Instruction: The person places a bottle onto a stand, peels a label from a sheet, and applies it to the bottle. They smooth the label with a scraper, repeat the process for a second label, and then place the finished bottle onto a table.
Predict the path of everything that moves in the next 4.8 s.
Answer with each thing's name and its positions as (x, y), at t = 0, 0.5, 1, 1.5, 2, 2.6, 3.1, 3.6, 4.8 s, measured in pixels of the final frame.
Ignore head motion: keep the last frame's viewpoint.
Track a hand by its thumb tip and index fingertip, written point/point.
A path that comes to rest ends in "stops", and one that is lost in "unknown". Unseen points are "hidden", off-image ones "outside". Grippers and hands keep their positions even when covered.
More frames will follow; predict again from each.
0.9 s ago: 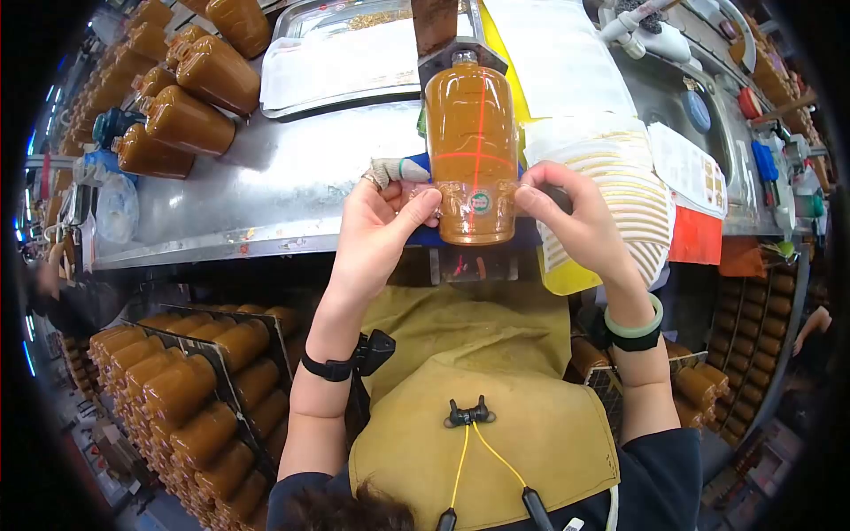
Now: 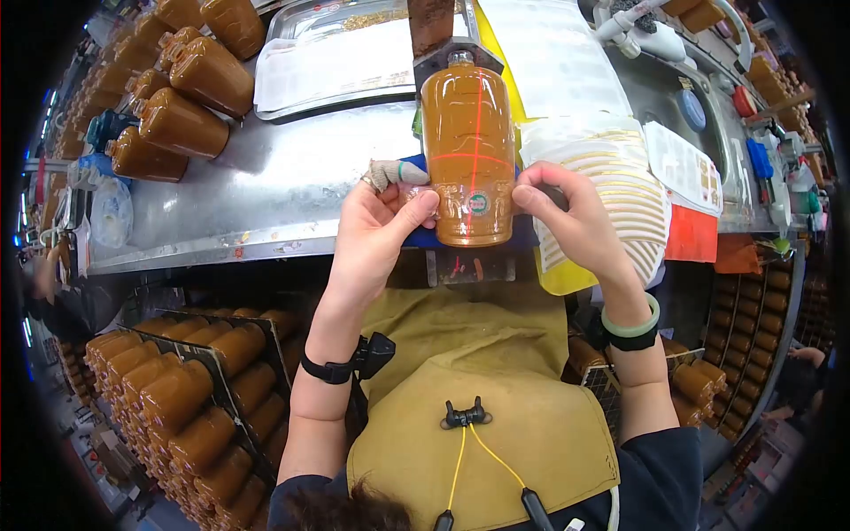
clear label with round green logo: (475, 204) (476, 204) (476, 204) (477, 204) (477, 204) (490, 202) (448, 204) hidden (489, 205)
dark flat scraper: (552, 199) (552, 199) (552, 199) (552, 199) (561, 198) (538, 204) stops
left hand: (431, 196)/(424, 177) (432, 196)/(423, 176) (432, 195)/(426, 176) (435, 197)/(421, 172) (427, 197)/(417, 171) (487, 268)/(448, 199) (472, 234)/(425, 164) (483, 244)/(454, 176) (488, 251)/(431, 151)
right hand: (517, 195)/(515, 196) (516, 193)/(513, 196) (516, 195)/(514, 196) (531, 181)/(535, 174) (559, 185)/(547, 162) (471, 248)/(520, 141) (490, 215)/(525, 144) (530, 182)/(525, 150) (542, 185)/(542, 164)

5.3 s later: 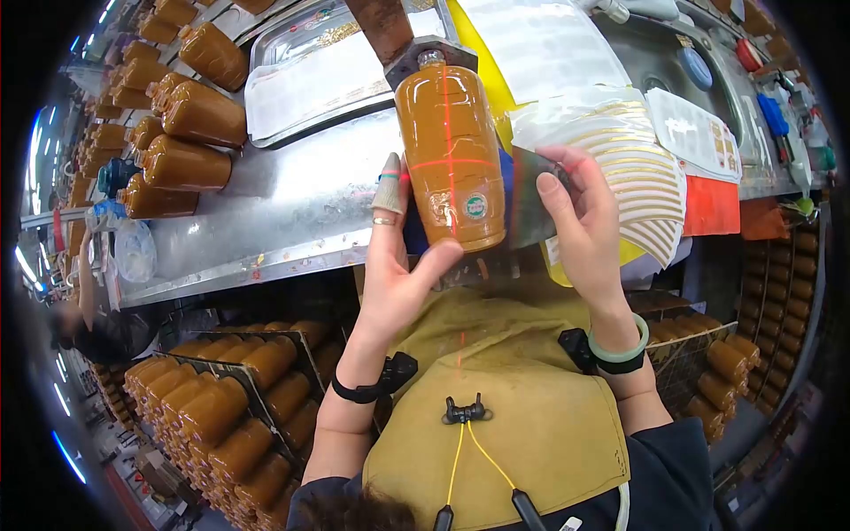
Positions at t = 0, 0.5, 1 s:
dark flat scraper: (537, 196) (536, 209) (497, 211)
left hand: (454, 234)/(396, 160) (468, 244)/(408, 162) (495, 269)/(407, 157)
right hand: (544, 179)/(541, 152) (542, 190)/(538, 165) (493, 194)/(493, 165)

